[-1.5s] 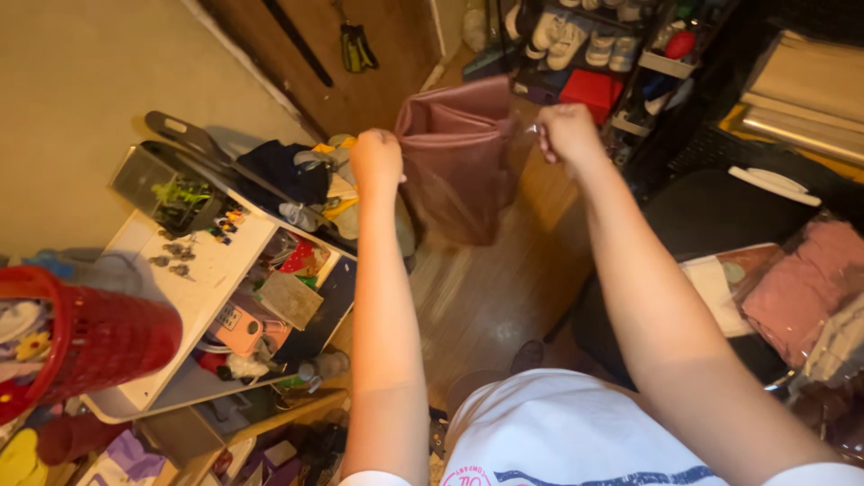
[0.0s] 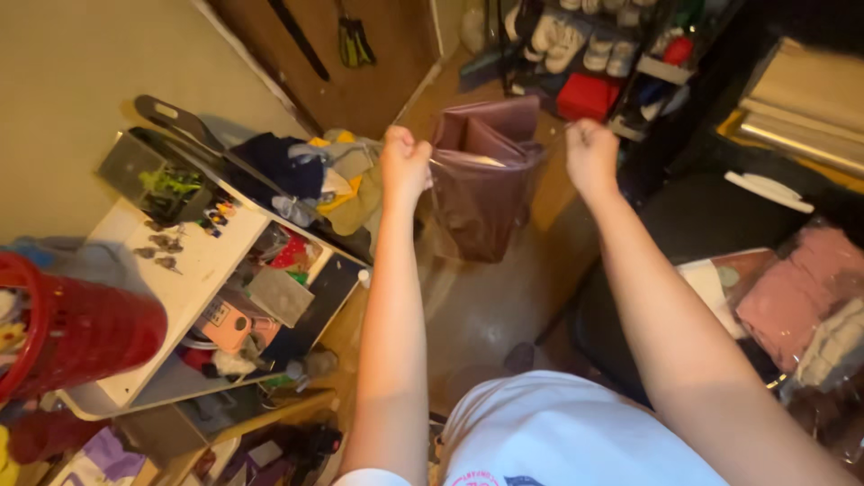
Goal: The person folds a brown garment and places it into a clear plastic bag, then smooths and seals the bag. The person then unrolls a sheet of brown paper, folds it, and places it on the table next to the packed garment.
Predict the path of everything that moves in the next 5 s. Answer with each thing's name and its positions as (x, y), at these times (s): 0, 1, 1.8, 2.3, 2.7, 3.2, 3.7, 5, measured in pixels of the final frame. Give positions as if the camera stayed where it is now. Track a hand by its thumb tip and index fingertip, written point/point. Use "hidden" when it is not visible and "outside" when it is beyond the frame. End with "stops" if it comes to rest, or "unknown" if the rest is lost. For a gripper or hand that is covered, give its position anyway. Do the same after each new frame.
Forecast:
brown garment in clear plastic bag: (483, 175) (471, 184) (718, 257) (701, 268) (680, 274) (681, 272) (691, 253) (664, 233)
left hand: (422, 140)/(408, 135) (459, 101)/(450, 90) (687, 271)/(688, 232) (669, 254)/(642, 216) (613, 198)/(574, 196) (621, 204)/(580, 205) (781, 363)/(748, 291) (733, 289)/(727, 272)
right hand: (575, 115)/(571, 120) (510, 189)/(495, 137) (807, 294)/(814, 284) (743, 318)/(806, 336) (739, 320)/(782, 333) (748, 316)/(786, 334) (792, 309)/(783, 319) (728, 273)/(732, 257)

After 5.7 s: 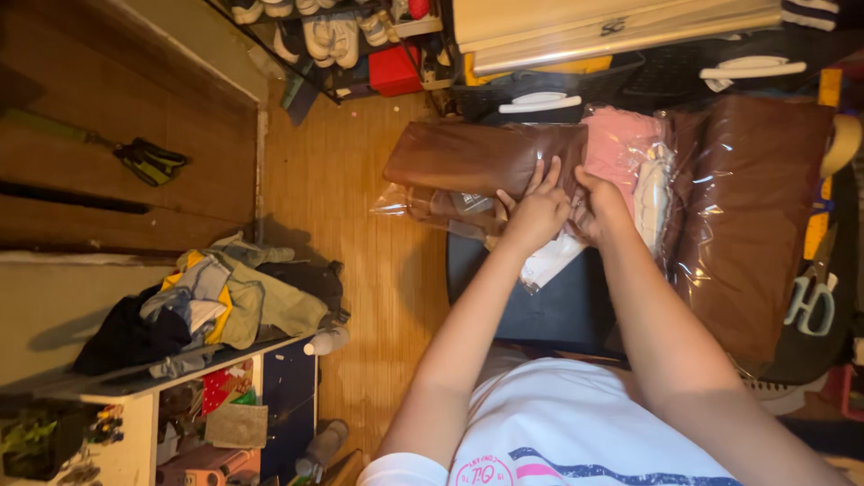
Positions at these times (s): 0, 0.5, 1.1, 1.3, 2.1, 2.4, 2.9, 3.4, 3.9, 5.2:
brown garment in clear plastic bag: (486, 159) (476, 158) (455, 143) (499, 134) (572, 145) (574, 119) (550, 162) stops
left hand: (566, 201)/(566, 205) (573, 223)/(564, 175) (527, 149)/(538, 117) (564, 104)/(568, 90) (545, 95)/(540, 92) (572, 84)/(562, 61) (513, 205)/(499, 173) (493, 207)/(496, 198) (482, 204)/(490, 189) (453, 200)/(469, 178)
right hand: (575, 163)/(560, 164) (580, 172)/(590, 166) (546, 169)/(576, 91) (551, 111)/(570, 74) (657, 123)/(738, 84) (597, 120)/(627, 103) (567, 218)/(586, 188) (587, 235)/(588, 220) (592, 230)/(591, 207) (605, 186)/(607, 180)

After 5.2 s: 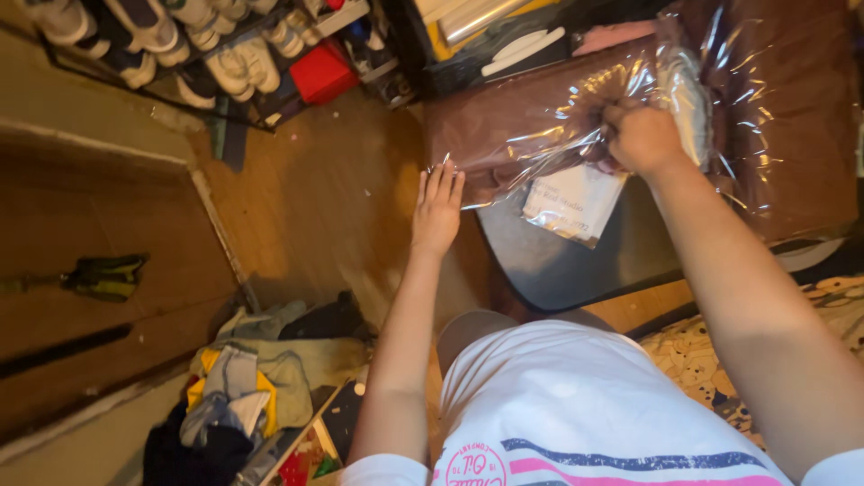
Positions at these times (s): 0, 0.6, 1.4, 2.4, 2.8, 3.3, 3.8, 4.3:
brown garment in clear plastic bag: (540, 121) (532, 116) (522, 126) (521, 117) (649, 97) (663, 167) (655, 183) (667, 192)
left hand: (450, 200)/(458, 171) (433, 171)/(435, 165) (530, 187)/(533, 169) (495, 141)/(503, 109) (607, 107)/(640, 53) (656, 153)/(661, 121) (649, 167)/(652, 128) (660, 173)/(664, 136)
right hand: (602, 127)/(601, 120) (610, 128)/(609, 122) (590, 134)/(611, 111) (553, 126)/(542, 102) (685, 114)/(687, 80) (724, 74)/(713, 73) (696, 69)/(690, 70) (700, 99)/(704, 104)

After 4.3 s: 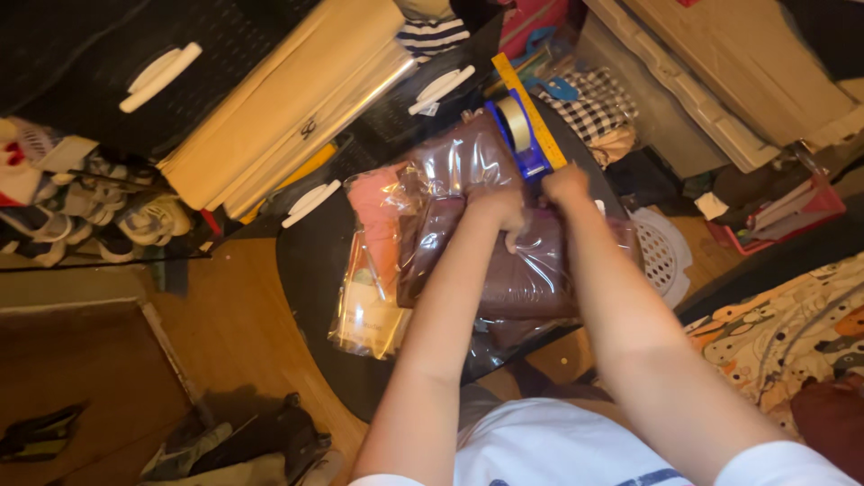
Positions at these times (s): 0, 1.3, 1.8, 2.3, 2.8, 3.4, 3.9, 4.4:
brown garment in clear plastic bag: (520, 263) (477, 177) (494, 159) (492, 153) (494, 156) (492, 179) (479, 187) (484, 186)
left hand: (506, 250)/(511, 213) (464, 191)/(474, 185) (471, 173)/(475, 170) (492, 201)/(478, 170) (497, 178)/(481, 159) (381, 171)/(382, 155) (385, 143)/(378, 150) (381, 150)/(365, 128)
right hand: (545, 172)/(551, 175) (514, 181)/(511, 183) (485, 208)/(484, 179) (498, 196)/(507, 163) (507, 178)/(510, 160) (460, 207)/(467, 172) (468, 188)/(474, 187) (474, 187)/(479, 179)

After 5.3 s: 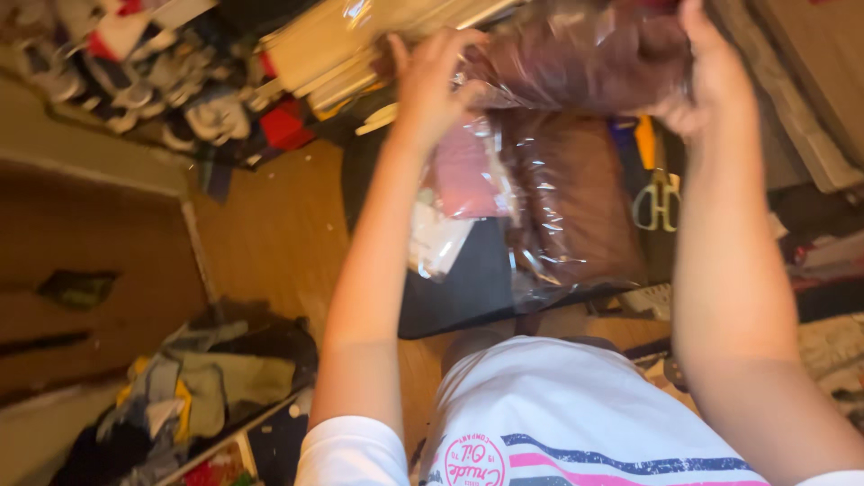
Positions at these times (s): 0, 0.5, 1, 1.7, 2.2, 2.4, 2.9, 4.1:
brown garment in clear plastic bag: (567, 61) (413, 175) (324, 232) stops
brown garment in clear plastic bag: (570, 203) (570, 203) (573, 152) (435, 127) (380, 163) (376, 159) (376, 167) (396, 140)
white printed shirt in clear bag: (439, 240) (439, 240) (439, 240) (439, 240) (439, 240) (444, 234) (451, 226) (502, 135)
cream garment in clear bag: (499, 175) (499, 175) (499, 175) (499, 175) (499, 175) (499, 175) (499, 175) (507, 219)
left hand: (474, 92)/(472, 43) (397, 167)/(382, 153) (496, 171)/(493, 166) (427, 149)/(404, 111) (421, 171)/(399, 139) (457, 195)/(423, 148) (451, 196)/(426, 159) (452, 129)/(442, 122)
right hand: (691, 15)/(650, 35) (460, 201)/(471, 164) (572, 150)/(578, 136) (484, 163)/(497, 145) (472, 203)/(498, 198) (468, 218)/(502, 209) (491, 180)/(493, 175) (531, 170)/(540, 118)

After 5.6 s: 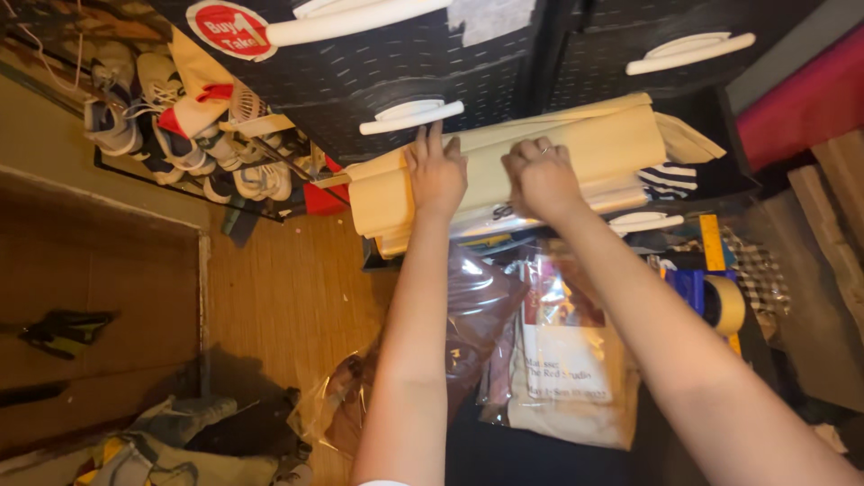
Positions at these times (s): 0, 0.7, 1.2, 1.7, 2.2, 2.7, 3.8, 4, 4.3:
sheets of brown paper: (502, 165) (511, 176) (514, 166) (531, 131) (529, 158) (527, 160) (537, 185) (533, 153) (534, 134)
left hand: (464, 161)/(456, 142) (456, 151)/(461, 149) (459, 141)/(459, 143) (505, 204)/(512, 166) (508, 250)/(511, 182) (516, 255)/(511, 221) (497, 231)/(508, 208) (496, 212)/(506, 196) (496, 213)/(503, 199)
right hand: (517, 178)/(505, 161) (506, 192)/(513, 164) (504, 129)/(503, 143) (529, 58)/(527, 65) (561, 96)/(558, 103) (533, 181)/(528, 160) (535, 121)/(533, 122) (549, 67)/(543, 68) (568, 39)/(584, 12)

